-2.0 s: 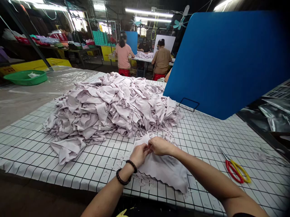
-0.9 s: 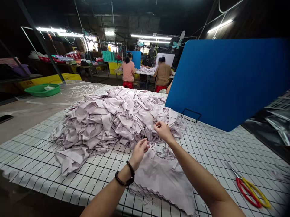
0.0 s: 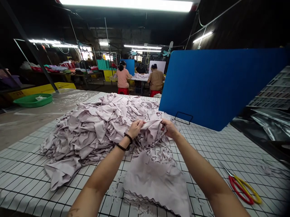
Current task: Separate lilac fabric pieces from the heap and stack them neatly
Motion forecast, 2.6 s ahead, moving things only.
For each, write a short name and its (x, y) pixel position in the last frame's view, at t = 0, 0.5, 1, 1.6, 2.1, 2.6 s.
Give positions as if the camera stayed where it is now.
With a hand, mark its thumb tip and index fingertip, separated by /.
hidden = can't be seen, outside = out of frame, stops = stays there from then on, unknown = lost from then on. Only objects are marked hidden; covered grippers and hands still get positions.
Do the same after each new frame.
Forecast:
lilac fabric piece: (152, 130) (159, 138) (155, 142) (154, 140) (159, 143) (151, 148)
left hand: (143, 121)/(145, 125) (158, 134)/(156, 135) (150, 125)/(156, 127) (148, 125)/(151, 130) (161, 132)/(160, 125) (153, 136)/(148, 136)
right hand: (162, 123)/(161, 124) (164, 119)/(162, 123) (169, 140)/(165, 131) (162, 138)/(164, 141) (162, 131)/(162, 134) (159, 148)/(156, 143)

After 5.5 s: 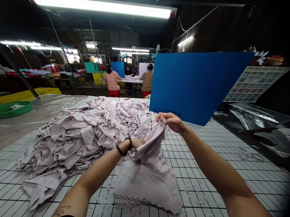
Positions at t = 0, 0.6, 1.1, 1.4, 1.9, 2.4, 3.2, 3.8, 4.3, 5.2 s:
lilac fabric piece: (152, 145) (150, 137) (147, 142) (145, 146) (149, 147) (147, 142) (148, 166) (147, 182) (145, 177) (145, 177)
left hand: (149, 136)/(149, 136) (131, 124)/(131, 120) (127, 129)/(127, 128) (126, 131)/(126, 129) (130, 134)/(129, 133) (134, 130)/(129, 131) (120, 160)/(127, 161) (118, 196)/(125, 188) (162, 185)/(168, 179) (161, 177)/(163, 169)
right hand: (166, 123)/(165, 122) (173, 132)/(172, 135) (172, 139)/(169, 139) (166, 141)/(168, 142) (169, 138)/(171, 138) (170, 133)/(172, 132) (178, 180)/(174, 179) (177, 205)/(173, 202) (155, 159)/(158, 160) (166, 129)/(164, 130)

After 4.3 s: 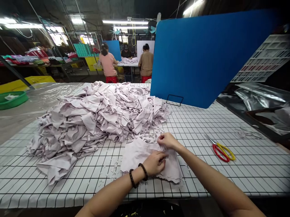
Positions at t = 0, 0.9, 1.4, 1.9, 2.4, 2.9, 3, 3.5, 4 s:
left hand: (165, 162)/(170, 157) (164, 156)/(165, 149) (154, 141)/(164, 148) (159, 147)/(162, 148) (160, 148)/(161, 151) (161, 149)/(162, 151) (162, 150)/(161, 150) (159, 152)/(158, 151) (159, 152)/(159, 152)
right hand: (157, 141)/(160, 142) (168, 113)/(167, 114) (160, 143)/(155, 140) (161, 141)/(155, 139) (164, 140)/(158, 140) (161, 148)/(161, 148) (162, 147)/(162, 147) (162, 149)/(163, 150) (162, 150)/(161, 150)

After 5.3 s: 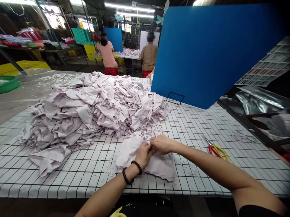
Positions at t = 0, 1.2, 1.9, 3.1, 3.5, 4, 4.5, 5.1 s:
left hand: (154, 150)/(154, 152) (144, 142)/(144, 140) (136, 138)/(139, 135) (143, 149)/(144, 154) (137, 146)/(136, 144) (137, 146)/(135, 146) (137, 146)/(136, 147) (131, 149)/(130, 139)
right hand: (155, 150)/(155, 148) (147, 119)/(149, 120) (152, 113)/(149, 111) (145, 150)/(143, 149) (141, 143)/(139, 143) (139, 143)/(139, 143) (138, 145)/(137, 143) (149, 140)/(146, 132)

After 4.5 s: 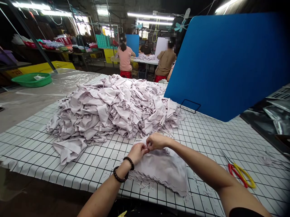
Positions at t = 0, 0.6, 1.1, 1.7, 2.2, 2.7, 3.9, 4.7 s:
lilac fabric piece: hidden hidden hidden (165, 128) (172, 129) (167, 130) (164, 120) (159, 123)
left hand: (149, 150)/(147, 152) (143, 152)/(143, 142) (144, 161)/(141, 147) (155, 128)/(157, 125) (166, 135)/(164, 131) (161, 116)/(160, 118) (157, 101)/(159, 99) (150, 106)/(152, 106)
right hand: (150, 149)/(149, 148) (162, 147)/(159, 137) (167, 143)/(164, 137) (182, 126)/(176, 125) (192, 128)/(185, 125) (181, 123)/(183, 125) (178, 120)/(179, 119) (168, 128)/(174, 123)

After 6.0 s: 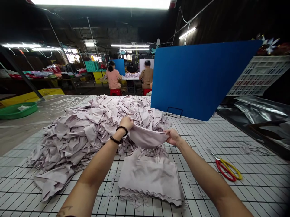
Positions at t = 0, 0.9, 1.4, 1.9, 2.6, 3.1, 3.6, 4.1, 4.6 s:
lilac fabric piece: (148, 137) (163, 110) (153, 143) (151, 169) (150, 172) (149, 172) (149, 174) (149, 173) (152, 175)
left hand: (131, 122)/(132, 123) (143, 102)/(143, 101) (134, 134)/(135, 134) (123, 176)/(129, 175) (165, 182)/(169, 177) (170, 175)/(172, 171) (170, 173)/(172, 172) (168, 168)/(169, 164) (167, 142)/(167, 146)
right hand: (163, 134)/(164, 133) (186, 106)/(186, 104) (181, 147)/(177, 145) (183, 190)/(176, 185) (168, 150)/(170, 155) (166, 144)/(166, 145) (167, 133)/(167, 133) (168, 132)/(166, 130) (169, 142)/(167, 143)

